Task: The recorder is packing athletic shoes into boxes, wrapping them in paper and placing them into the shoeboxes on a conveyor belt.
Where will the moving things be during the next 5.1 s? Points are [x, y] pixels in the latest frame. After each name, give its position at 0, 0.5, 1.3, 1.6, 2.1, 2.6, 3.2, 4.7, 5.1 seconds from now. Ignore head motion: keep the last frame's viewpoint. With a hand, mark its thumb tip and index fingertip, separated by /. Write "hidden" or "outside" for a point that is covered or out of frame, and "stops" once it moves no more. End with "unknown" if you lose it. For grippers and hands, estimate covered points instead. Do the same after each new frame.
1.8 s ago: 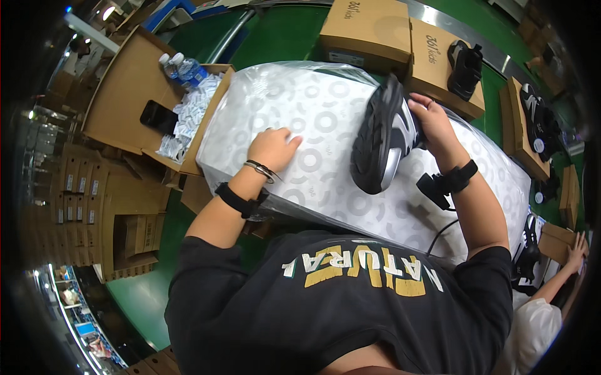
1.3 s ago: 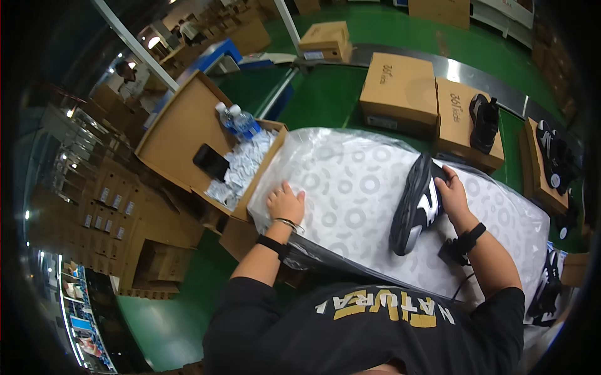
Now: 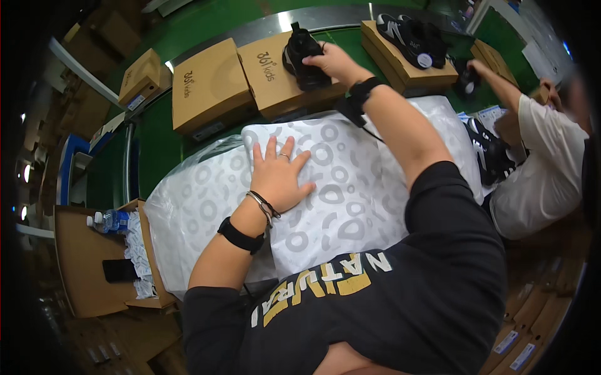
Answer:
black and white sneaker: [305, 59] [339, 186] [339, 186] [339, 186] hidden hidden hidden hidden hidden
brown 361 kids shoebox: [286, 77] [286, 77] [286, 77] [286, 77] [286, 77] [276, 52] [283, 75] [278, 88] [275, 89]
white patterned wrapping paper sheet: [324, 192] [295, 205] [289, 206] [307, 224] [299, 181] [295, 160] [307, 168] [273, 74] [273, 78]
left hand: [306, 186]/[303, 154] [293, 168]/[290, 142] unknown
right hand: [301, 68]/[303, 55] [371, 201]/[366, 190] [455, 172]/[456, 170] [433, 148]/[425, 138] [335, 83]/[333, 60] [315, 74]/[308, 50] [366, 80]/[374, 71] [310, 124]/[310, 98] [331, 150]/[326, 123]

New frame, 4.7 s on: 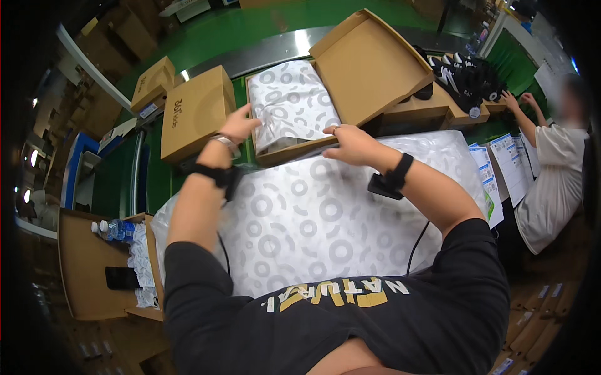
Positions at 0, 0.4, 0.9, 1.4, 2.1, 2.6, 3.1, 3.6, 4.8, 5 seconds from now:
black and white sneaker with round tag: [405, 67] [405, 67] [405, 67] [405, 67] [405, 67] [332, 85] [322, 83] [295, 210] [309, 205] hidden
black and white sneaker: [456, 107] [456, 107] [456, 107] [456, 107] [456, 107] [366, 78] [352, 69] stops
brown 361 kids shoebox: [296, 117] [293, 121] [293, 121] [290, 108] [235, 111] [160, 142] stops
brown 361 kids shoebox: [413, 111] [413, 111] [413, 111] [413, 111] [356, 99] [317, 102] stops
white patterned wrapping paper sheet: [319, 225] [319, 225] [319, 225] [319, 225] [319, 225] [319, 225] [319, 225] [319, 225] [244, 283] [270, 221]
left hand: [260, 120]/[255, 110] [138, 265]/[136, 267] [108, 239]/[106, 243] [258, 129]/[251, 142] [274, 137]/[271, 110] [337, 62]/[327, 47] [303, 88]/[297, 78] [236, 238]/[237, 223] [183, 259]/[165, 241] [364, 283]/[356, 241]
right hand: [326, 157]/[327, 127] [345, 183]/[342, 154] [351, 167]/[353, 148] [308, 158]/[303, 127] [343, 110]/[368, 116] [363, 49]/[364, 47] [334, 90]/[320, 71] [271, 163]/[267, 139] [296, 163]/[309, 125] [289, 182]/[273, 111]

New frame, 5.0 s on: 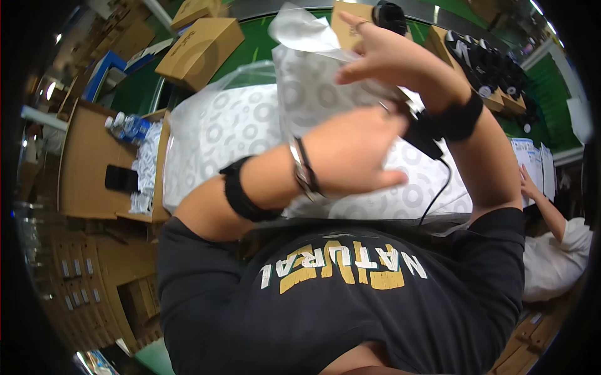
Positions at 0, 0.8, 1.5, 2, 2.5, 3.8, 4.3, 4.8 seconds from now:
black and white sneaker: [390, 19] [401, 32] [395, 151] [395, 151] hidden hidden hidden hidden
brown 361 kids shoebox: [362, 26] [362, 26] [362, 26] [362, 26] [362, 26] [362, 26] [342, 42] [329, 43]
white patterned wrapping paper sheet: [319, 98] [366, 156] [339, 164] [346, 165] [365, 138] [355, 90] [343, 41] [329, 41]
left hand: [399, 174]/[398, 129] [363, 143]/[370, 118] [357, 129]/[365, 105] [364, 117]/[364, 86] [316, 85]/[308, 68] [308, 83]/[306, 52] [294, 56]/[290, 44] [148, 206]/[146, 209]
right hand: [345, 72]/[343, 21] [407, 25]/[407, 21] [482, 198]/[480, 200] [490, 151]/[490, 143] [424, 76]/[429, 57] [407, 117]/[396, 91] [357, 78]/[360, 60] [399, 142]/[391, 107]

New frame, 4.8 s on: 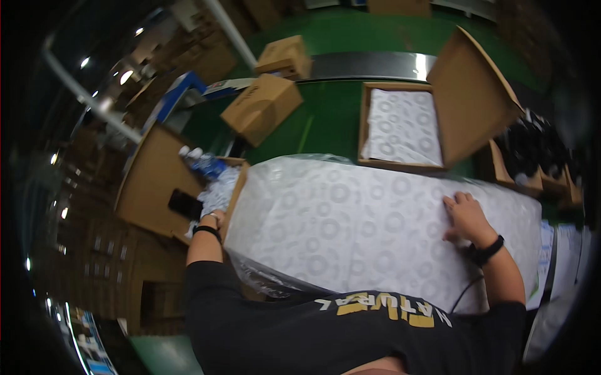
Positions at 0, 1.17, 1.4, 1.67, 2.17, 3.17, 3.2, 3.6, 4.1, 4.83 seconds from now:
black and white sneaker with round tag: [516, 155] [516, 155] [508, 135] [476, 119] [442, 119] [363, 191] [357, 199] [357, 228] [359, 231] hidden
black and white sneaker: [544, 157] [544, 157] [525, 139] [497, 123] [464, 119] [434, 116] stops
brown 361 kids shoebox: [402, 128] [412, 126] [408, 127] [344, 112] [294, 111] stops
brown 361 kids shoebox: [507, 173] [502, 159] [500, 157] [473, 144] [415, 130] stops
white patterned wrapping paper sheet: [366, 230] [366, 230] [366, 230] [366, 230] [366, 230] [366, 230] [366, 230] [338, 224] [332, 221] [410, 235]
left hand: [209, 229]/[206, 231] [429, 154]/[434, 132] [440, 169]/[446, 147] [381, 141]/[381, 121] [438, 104]/[435, 95] [334, 172]/[337, 161] [330, 186]/[336, 178] [277, 223]/[254, 213] [270, 220]/[259, 210] [402, 219]/[411, 197]
right hand: [448, 237]/[449, 201] [509, 175]/[521, 181] [492, 163]/[508, 189] [449, 145]/[471, 159] [462, 100]/[461, 94] [378, 142]/[380, 124] [374, 157]/[376, 141] [390, 189]/[394, 171] [394, 192]/[404, 174] [476, 181]/[482, 163]

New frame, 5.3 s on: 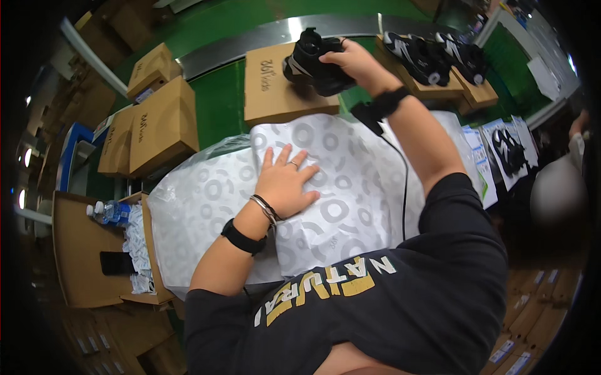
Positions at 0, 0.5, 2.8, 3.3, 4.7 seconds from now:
black and white sneaker: [317, 64] [359, 197] [359, 197] hidden hidden
white patterned wrapping paper sheet: [324, 187] [279, 214] [326, 198] [308, 194] [310, 180]
left hand: [314, 194]/[315, 167] [301, 182]/[304, 155] [131, 105]/[188, 40] [246, 166]/[234, 147] [291, 213]/[264, 175]
right hand: [323, 61]/[321, 54] [406, 190]/[404, 182] [474, 158]/[473, 149] [368, 174]/[366, 158] [362, 212]/[358, 174]

